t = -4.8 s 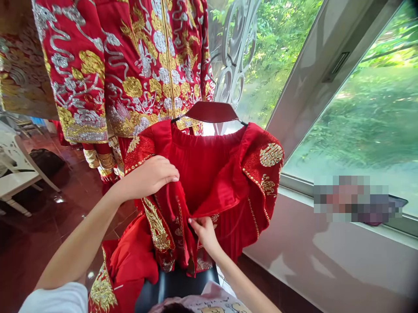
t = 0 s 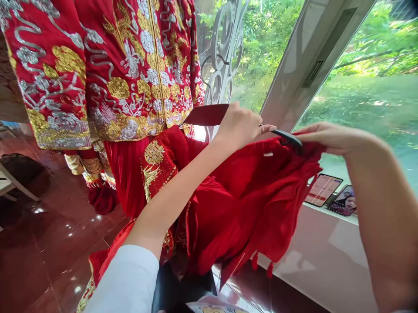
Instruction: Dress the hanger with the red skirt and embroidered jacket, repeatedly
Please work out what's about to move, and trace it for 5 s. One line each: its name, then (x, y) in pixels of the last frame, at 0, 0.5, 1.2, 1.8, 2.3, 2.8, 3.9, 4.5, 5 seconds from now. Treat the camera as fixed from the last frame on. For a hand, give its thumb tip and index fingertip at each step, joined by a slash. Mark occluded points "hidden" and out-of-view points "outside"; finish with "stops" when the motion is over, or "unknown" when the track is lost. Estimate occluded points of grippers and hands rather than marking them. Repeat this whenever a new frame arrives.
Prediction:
red skirt with gold embroidered panels: (222, 202) (208, 197) (206, 201) (209, 205) (206, 197) (207, 199) (210, 193) (209, 203) (205, 198)
left hand: (273, 122)/(248, 129) (239, 122)/(241, 133) (169, 138)/(164, 140) (195, 113)/(181, 115) (199, 121)/(180, 123) (165, 169)/(146, 137) (188, 186)/(185, 192) (185, 120)/(174, 125) (172, 108)/(172, 119)
right hand: (284, 138)/(280, 143) (244, 148)/(248, 159) (209, 111)/(211, 120) (225, 121)/(238, 119) (235, 110)/(246, 122) (274, 180)/(272, 165) (217, 195)/(231, 217) (248, 126)/(247, 126) (253, 110)/(253, 128)

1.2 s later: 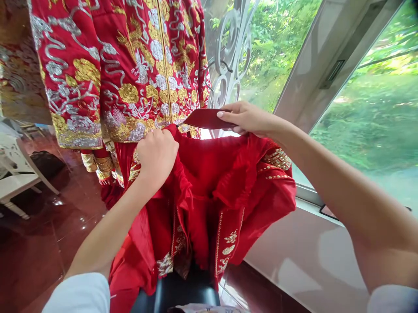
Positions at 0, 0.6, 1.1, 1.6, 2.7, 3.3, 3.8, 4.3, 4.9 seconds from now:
red skirt with gold embroidered panels: (206, 204) (209, 208) (207, 201) (207, 202) (210, 196) (209, 206) (205, 202) (209, 206) (209, 200)
left hand: (172, 141)/(168, 142) (197, 117)/(185, 118) (202, 124)/(184, 126) (167, 171)/(150, 139) (189, 189)/(186, 194) (188, 123)/(178, 128) (176, 112)/(177, 122) (180, 119)/(182, 131) (162, 146)/(167, 144)
right hand: (212, 115)/(214, 124) (228, 125)/(243, 123) (240, 114)/(250, 126) (280, 187)/(279, 171) (216, 199)/(228, 222) (251, 131)/(252, 130) (256, 114)/(258, 133) (241, 130)/(243, 141) (270, 144)/(266, 149)

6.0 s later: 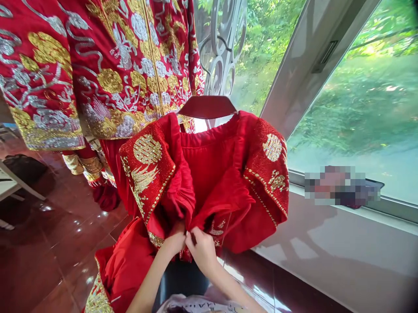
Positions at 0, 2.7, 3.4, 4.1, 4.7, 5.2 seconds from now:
left hand: (190, 228)/(196, 218) (195, 207)/(197, 211) (201, 187)/(197, 186) (182, 233)/(182, 247) (177, 221)/(183, 213) (189, 202)/(185, 192)
right hand: (190, 229)/(190, 237) (205, 204)/(198, 208) (204, 204)/(209, 216) (201, 209)/(197, 215) (195, 214)/(194, 220) (194, 218)/(193, 224)

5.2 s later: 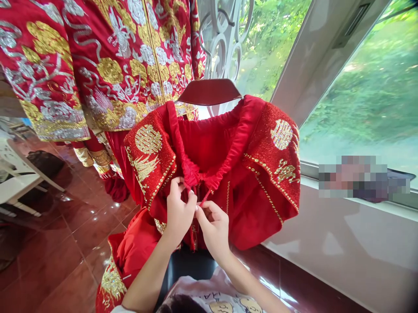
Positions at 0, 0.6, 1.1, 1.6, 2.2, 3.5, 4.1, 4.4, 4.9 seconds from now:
red skirt with gold embroidered panels: (210, 178) (210, 175) (209, 175) (212, 177) (214, 195) (210, 189) (211, 192) (210, 188) (209, 187)
left hand: (191, 191)/(187, 182) (179, 194)/(168, 189) (185, 206)/(181, 194) (222, 194)/(210, 202) (155, 129)/(153, 131) (177, 124)/(162, 125) (202, 122)/(196, 126) (211, 131)/(204, 134) (202, 137)/(201, 139)
right hand: (195, 206)/(195, 213) (193, 203)/(194, 211) (197, 203)/(199, 213) (224, 195)/(225, 200) (249, 153)/(247, 160) (251, 133)/(250, 133) (217, 121)/(211, 86) (211, 129)/(204, 98) (212, 129)/(209, 94)

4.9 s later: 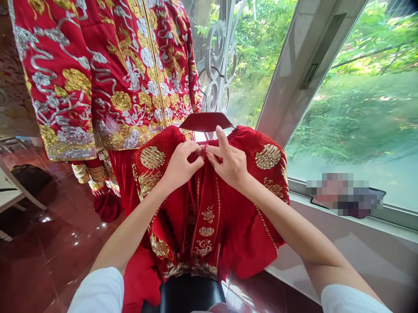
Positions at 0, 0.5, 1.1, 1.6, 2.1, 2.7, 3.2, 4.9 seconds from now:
red skirt with gold embroidered panels: (209, 204) (210, 206) (211, 205) (209, 207) (209, 207) (210, 204) (215, 206) (220, 204)
left hand: (202, 158)/(201, 160) (193, 153)/(189, 157) (199, 148)/(191, 146) (197, 151)/(183, 153) (192, 155)/(177, 159) (172, 133)/(174, 139) (162, 132)/(168, 139) unknown
right hand: (210, 152)/(208, 125) (219, 149)/(221, 121) (226, 147)/(222, 136) (233, 145)/(238, 140) (234, 149)/(239, 145) (259, 136)/(248, 135) (273, 125)/(260, 133) (233, 201)/(229, 188)

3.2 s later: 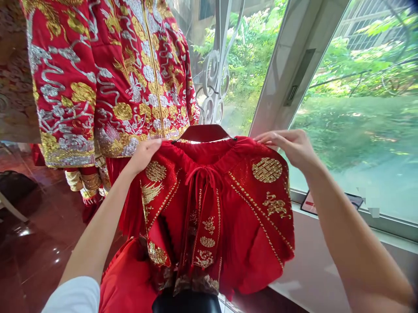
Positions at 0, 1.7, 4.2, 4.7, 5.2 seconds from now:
red skirt with gold embroidered panels: (212, 213) (224, 211) stops
red jacket with gold embroidery: (127, 280) hidden (82, 207) (104, 167) (118, 170)
right hand: (263, 138)/(252, 144) (229, 208)/(226, 195) (151, 134)/(152, 135) (158, 120)/(159, 122) (167, 136)/(175, 134)

